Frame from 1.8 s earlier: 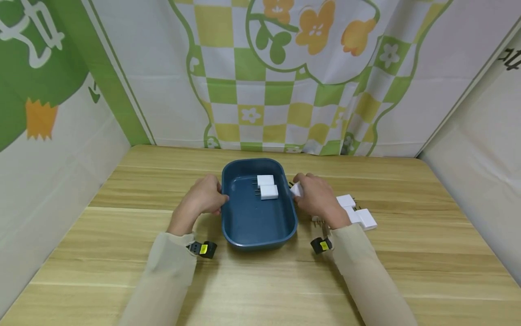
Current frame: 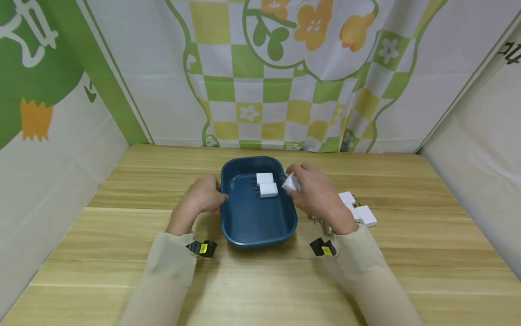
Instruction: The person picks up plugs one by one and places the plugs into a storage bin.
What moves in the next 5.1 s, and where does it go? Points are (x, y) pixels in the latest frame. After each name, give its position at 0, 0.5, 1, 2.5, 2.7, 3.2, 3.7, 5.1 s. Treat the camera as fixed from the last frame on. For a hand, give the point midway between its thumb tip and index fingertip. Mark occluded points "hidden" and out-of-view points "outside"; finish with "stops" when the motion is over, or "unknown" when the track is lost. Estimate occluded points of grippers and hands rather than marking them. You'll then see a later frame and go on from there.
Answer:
white plug adapter: (291, 184) (284, 184) (273, 189) (265, 198) (265, 198) (266, 200) stops
right hand: (280, 181) (273, 184) (263, 190) (255, 198) stops

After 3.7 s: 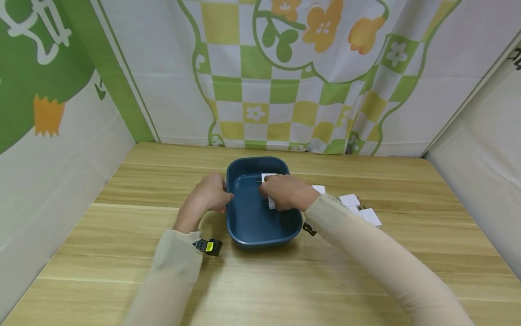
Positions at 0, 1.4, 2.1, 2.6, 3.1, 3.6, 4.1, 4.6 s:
right hand: (263, 200) (260, 200) (260, 201) (263, 197) (266, 192) (278, 194) (295, 197) (306, 202)

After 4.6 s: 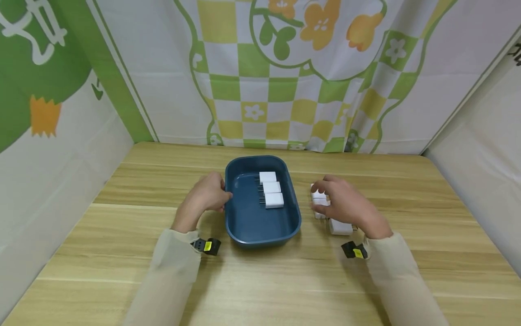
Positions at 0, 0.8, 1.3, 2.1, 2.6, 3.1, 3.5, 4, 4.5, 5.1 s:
white plug adapter: (321, 209) (323, 208) (321, 208) (314, 208) (310, 213) (310, 212) (316, 206) (317, 201) (317, 197) (314, 196)
right hand: (305, 201) (312, 207) (310, 208) (305, 208) (301, 213) (301, 212) (304, 206) (303, 201) (305, 197) (303, 195)

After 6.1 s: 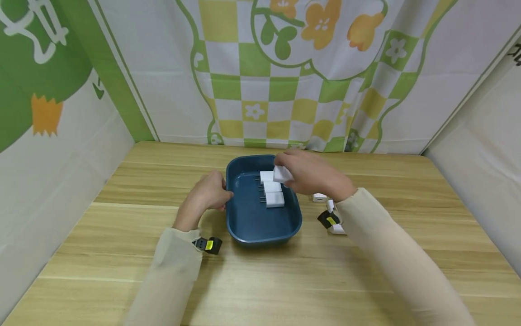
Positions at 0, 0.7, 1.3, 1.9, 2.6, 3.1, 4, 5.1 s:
white plug adapter: (282, 174) (254, 171) (247, 172) (243, 175) (240, 179) (240, 181) (240, 181) (244, 180)
right hand: (272, 174) (247, 169) (241, 171) (239, 175) stops

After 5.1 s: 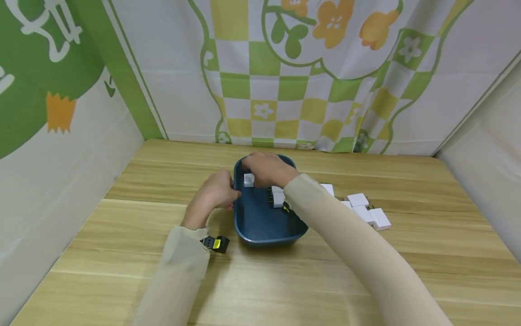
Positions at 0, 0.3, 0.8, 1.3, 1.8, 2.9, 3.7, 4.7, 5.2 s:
white plug adapter: (327, 189) (327, 189) (327, 189) (327, 189) (327, 189) (327, 189) (327, 190) (326, 196) (324, 200)
right hand: (243, 176) (244, 175) (247, 176) (253, 181) (269, 189) (305, 183) (313, 188) (314, 197) (314, 200)

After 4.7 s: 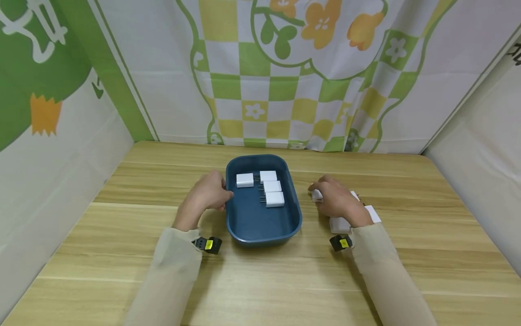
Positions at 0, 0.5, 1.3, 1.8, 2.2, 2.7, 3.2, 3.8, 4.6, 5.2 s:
white plug adapter: (317, 195) (315, 198) (313, 200) (313, 193) (315, 189) (314, 185) (311, 185) (306, 188) (297, 187) (281, 181)
right hand: (306, 196) (306, 199) (303, 201) (302, 193) (303, 189) (303, 186) (299, 186) (295, 190) (285, 188) (268, 183)

